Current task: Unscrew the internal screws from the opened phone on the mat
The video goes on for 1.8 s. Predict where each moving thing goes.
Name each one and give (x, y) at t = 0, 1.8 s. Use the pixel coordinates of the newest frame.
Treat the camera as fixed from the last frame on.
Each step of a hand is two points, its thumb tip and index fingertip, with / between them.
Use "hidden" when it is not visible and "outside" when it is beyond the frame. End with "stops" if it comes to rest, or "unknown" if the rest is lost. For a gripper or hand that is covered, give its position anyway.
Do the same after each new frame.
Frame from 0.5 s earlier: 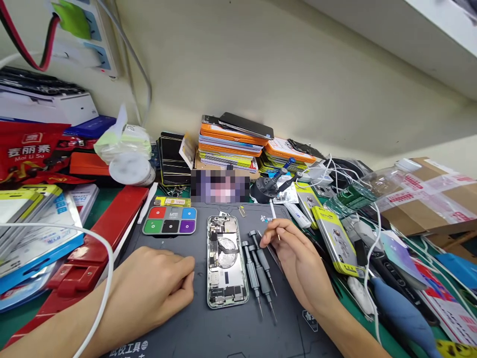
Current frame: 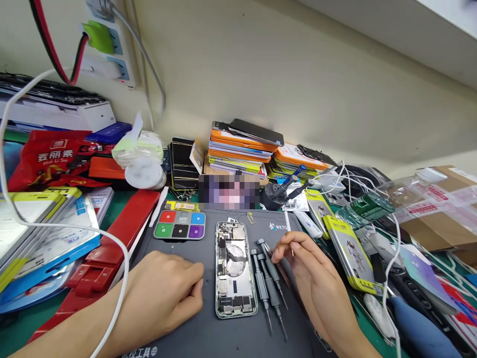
white cigarette: (287, 222) outside
right hand: (292, 239)/(283, 243) outside

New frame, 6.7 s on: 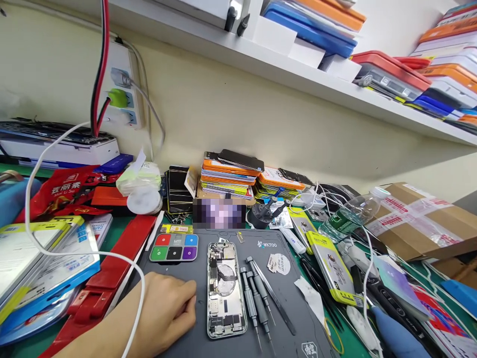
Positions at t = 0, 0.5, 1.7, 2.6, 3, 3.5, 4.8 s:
white cigarette: hidden (274, 248) (257, 232) (258, 233) (260, 232) (261, 231) (275, 229)

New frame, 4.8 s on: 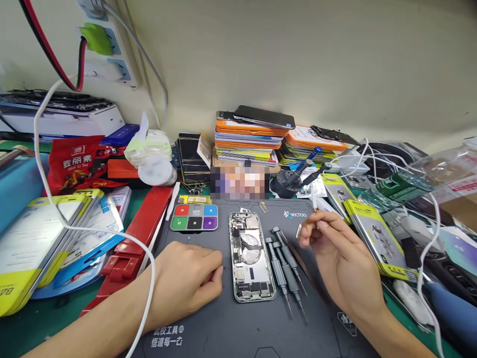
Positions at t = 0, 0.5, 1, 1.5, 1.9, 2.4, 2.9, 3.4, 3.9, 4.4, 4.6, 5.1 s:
white cigarette: (314, 200) (303, 203) (301, 202) (304, 202) (305, 202) (315, 201) (319, 200) (321, 201) (317, 201) (316, 201) (314, 200) (310, 202)
right hand: (316, 217)/(311, 218) (309, 221)/(303, 223) (306, 221)/(300, 223) (310, 222)/(304, 224) (310, 220)/(304, 222) (320, 217)/(314, 216) (323, 217)/(318, 216) (326, 218)/(318, 218) (321, 220)/(314, 220) (320, 221)/(314, 223) (319, 221)/(313, 223) (316, 222)/(310, 225)

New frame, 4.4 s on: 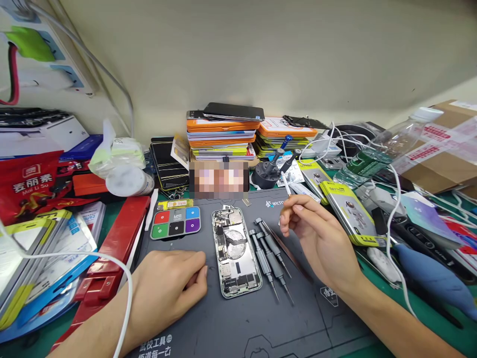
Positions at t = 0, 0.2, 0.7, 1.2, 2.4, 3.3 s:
white cigarette: (287, 186) (285, 185) (282, 188) (280, 189) (278, 190) (283, 187)

